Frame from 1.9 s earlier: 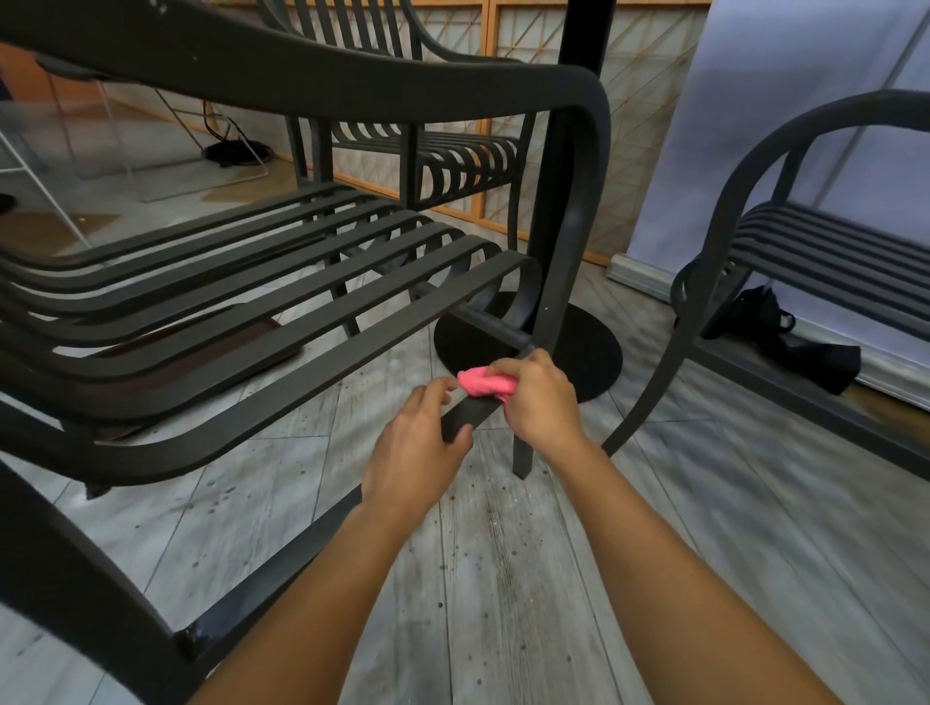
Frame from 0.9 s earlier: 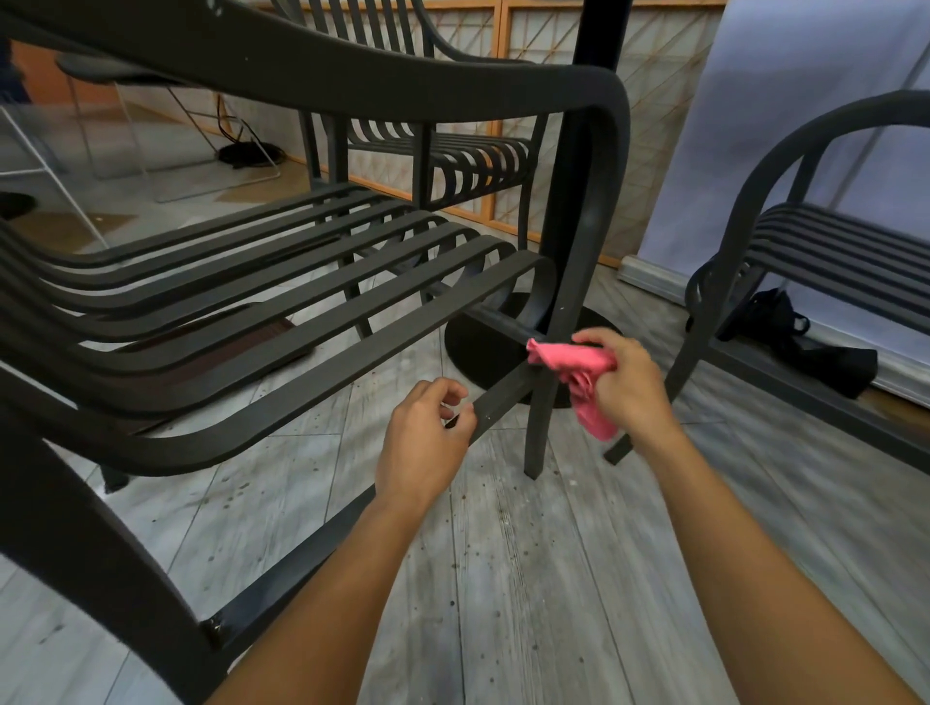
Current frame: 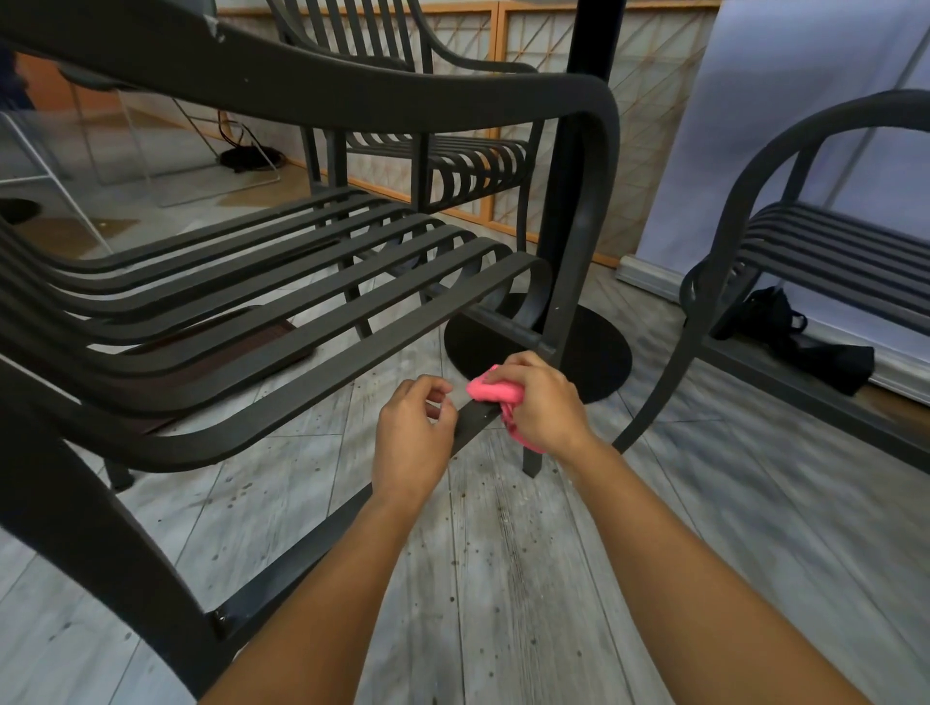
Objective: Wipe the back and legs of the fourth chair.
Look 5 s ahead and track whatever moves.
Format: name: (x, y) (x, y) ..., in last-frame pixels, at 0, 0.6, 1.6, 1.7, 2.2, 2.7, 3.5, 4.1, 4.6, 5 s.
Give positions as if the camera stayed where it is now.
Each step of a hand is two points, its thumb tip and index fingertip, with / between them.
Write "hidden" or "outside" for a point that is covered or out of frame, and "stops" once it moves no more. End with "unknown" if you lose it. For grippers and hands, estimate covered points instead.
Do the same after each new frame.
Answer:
pink cloth: (500, 398) (491, 446) (520, 376) (516, 372) (510, 370) (491, 399) (496, 461) (512, 359) (471, 420) (466, 491)
left hand: (446, 394)/(452, 383) (440, 396)/(449, 384) (438, 394)/(448, 383) (438, 393)/(449, 383) (441, 394)/(452, 383) (458, 441)/(453, 399) (433, 452)/(437, 422) (424, 453)/(433, 431) (421, 463)/(433, 440) (421, 484)/(433, 453)
right hand: (500, 401)/(483, 377) (489, 457)/(476, 453) (526, 352)/(515, 325) (526, 341)/(520, 322) (492, 389)/(519, 341) (481, 423)/(482, 381) (492, 473)/(485, 421) (506, 383)/(508, 342) (470, 438)/(461, 389) (469, 505)/(456, 457)

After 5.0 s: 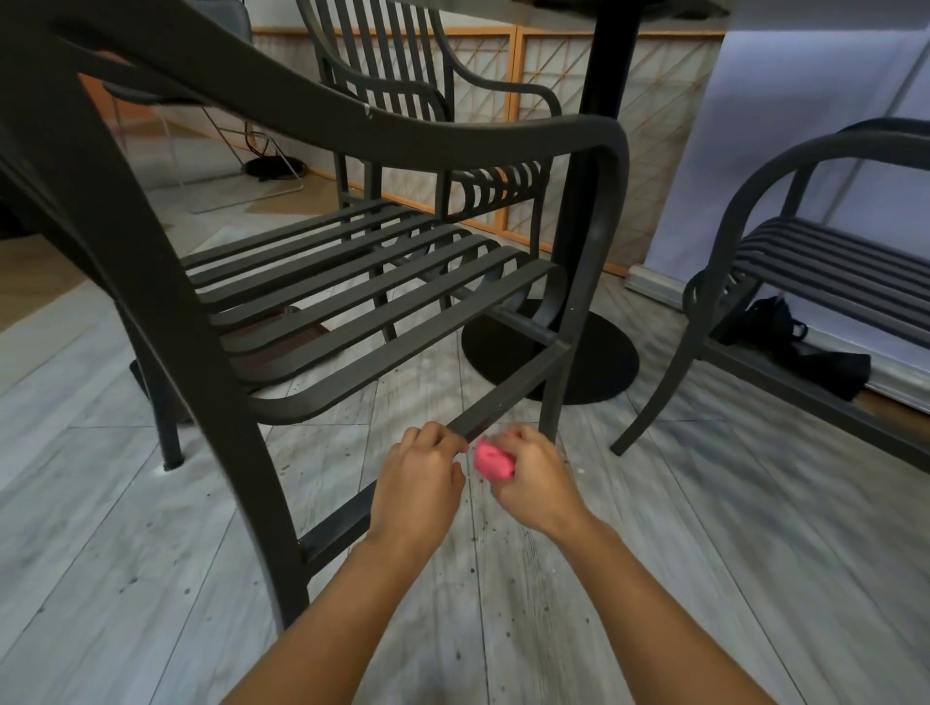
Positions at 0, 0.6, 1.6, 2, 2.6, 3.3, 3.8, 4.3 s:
pink cloth: (493, 462) (509, 525) outside hidden hidden hidden outside outside
left hand: (459, 450)/(468, 425) (498, 510)/(497, 470) outside unknown
right hand: (495, 474)/(484, 434) (495, 543)/(505, 479) outside unknown

